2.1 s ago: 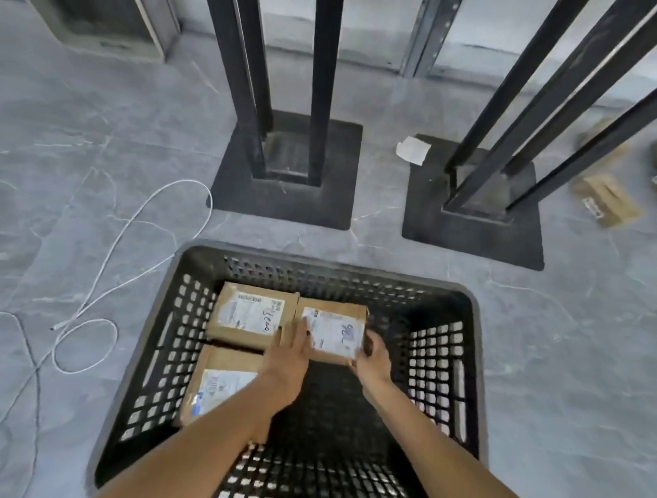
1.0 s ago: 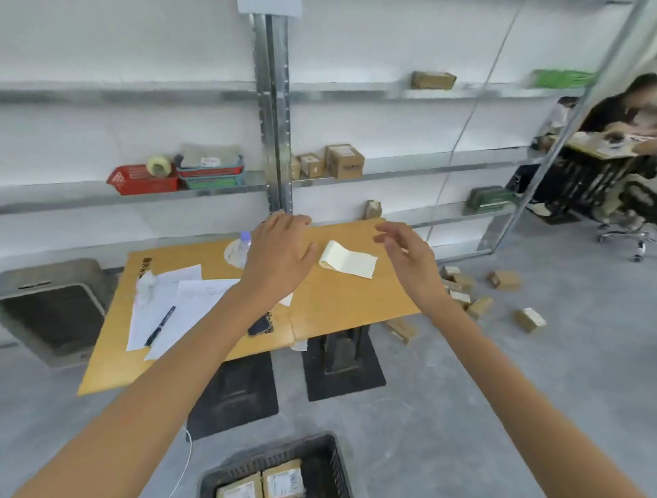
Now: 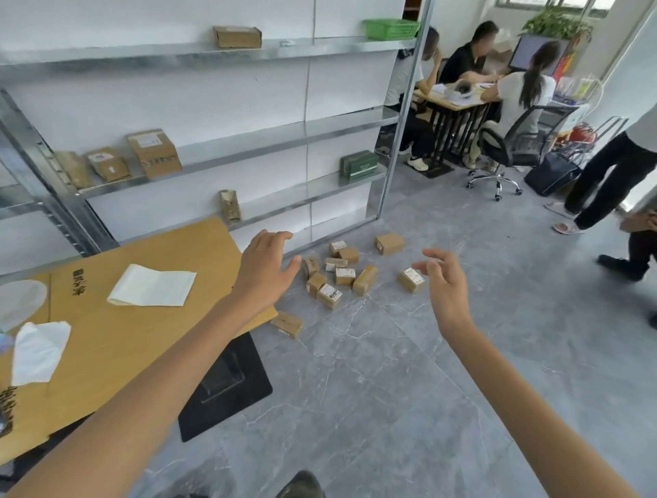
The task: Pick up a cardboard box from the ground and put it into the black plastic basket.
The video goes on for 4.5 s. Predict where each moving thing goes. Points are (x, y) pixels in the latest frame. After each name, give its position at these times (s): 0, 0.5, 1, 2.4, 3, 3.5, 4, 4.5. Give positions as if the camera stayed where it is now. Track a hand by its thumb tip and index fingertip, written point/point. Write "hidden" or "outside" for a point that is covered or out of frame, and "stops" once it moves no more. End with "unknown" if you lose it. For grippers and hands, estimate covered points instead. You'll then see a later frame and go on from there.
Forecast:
cardboard box with black Chinese handwriting on its label: (328, 296) (328, 296) (328, 296) (328, 296) (338, 238) (331, 106) (316, 91) (329, 144)
left hand: (296, 254)/(289, 234) (307, 210)/(302, 200) (326, 193)/(324, 189) (315, 284)/(313, 285) (325, 242)/(325, 240) (331, 110)/(317, 97) (311, 91)/(296, 82) (321, 138)/(297, 135)
right hand: (432, 263)/(423, 251) (394, 212)/(388, 209) (390, 188)/(385, 189) (343, 282)/(344, 288) (348, 239)/(345, 240) (343, 118)/(339, 120) (330, 88)/(323, 95) (335, 143)/(325, 146)

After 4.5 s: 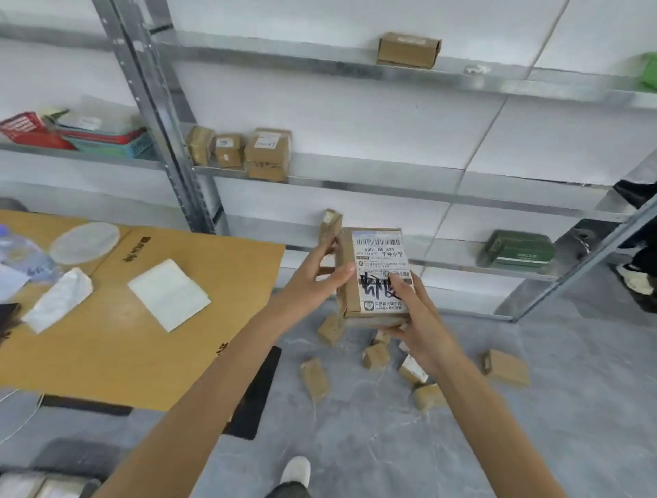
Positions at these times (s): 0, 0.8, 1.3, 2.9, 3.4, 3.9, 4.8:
cardboard box with black Chinese handwriting on its label: (374, 275) outside outside outside outside outside outside
left hand: (358, 263)/(342, 230) outside outside outside outside outside outside
right hand: (390, 277)/(386, 263) outside/(76, 453) outside outside outside outside outside

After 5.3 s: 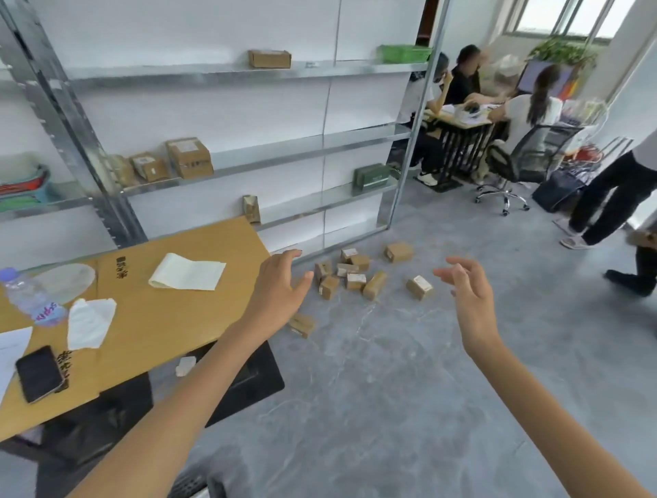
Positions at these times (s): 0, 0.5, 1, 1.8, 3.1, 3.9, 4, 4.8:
larger cardboard box with white and blue label: (398, 252) (398, 252) (398, 252) (398, 252) (398, 252) (416, 161) (420, 143) (414, 98)
left hand: (310, 269)/(302, 249) (353, 235)/(348, 225) (358, 196)/(356, 191) (392, 171)/(392, 170) (395, 250)/(387, 249) (410, 158)/(403, 153) (414, 136)/(407, 133) (409, 90)/(397, 85)
right hand: (455, 269)/(444, 262) (458, 234)/(449, 231) (437, 191)/(430, 191) (449, 172)/(444, 173) (407, 242)/(411, 244) (433, 159)/(431, 155) (439, 139)/(437, 133) (436, 81)/(435, 76)

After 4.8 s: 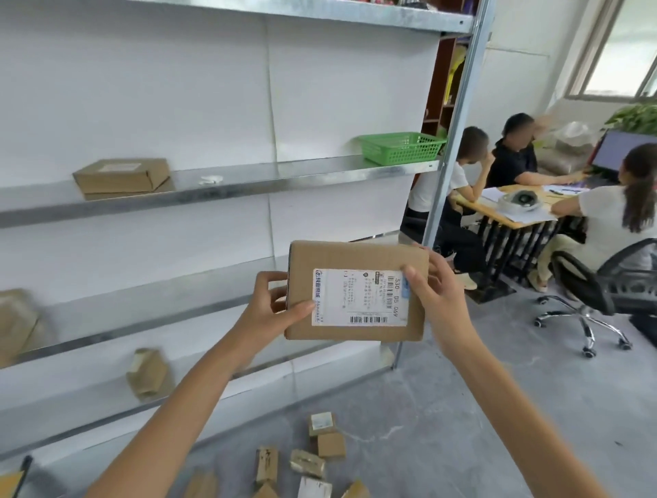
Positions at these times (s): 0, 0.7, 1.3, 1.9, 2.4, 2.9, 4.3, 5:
larger cardboard box with white and blue label: (356, 291) outside hidden hidden hidden hidden hidden hidden
left hand: (315, 303)/(295, 275) outside/(243, 481) unknown
right hand: (405, 267)/(409, 247) (367, 399)/(354, 376) outside unknown

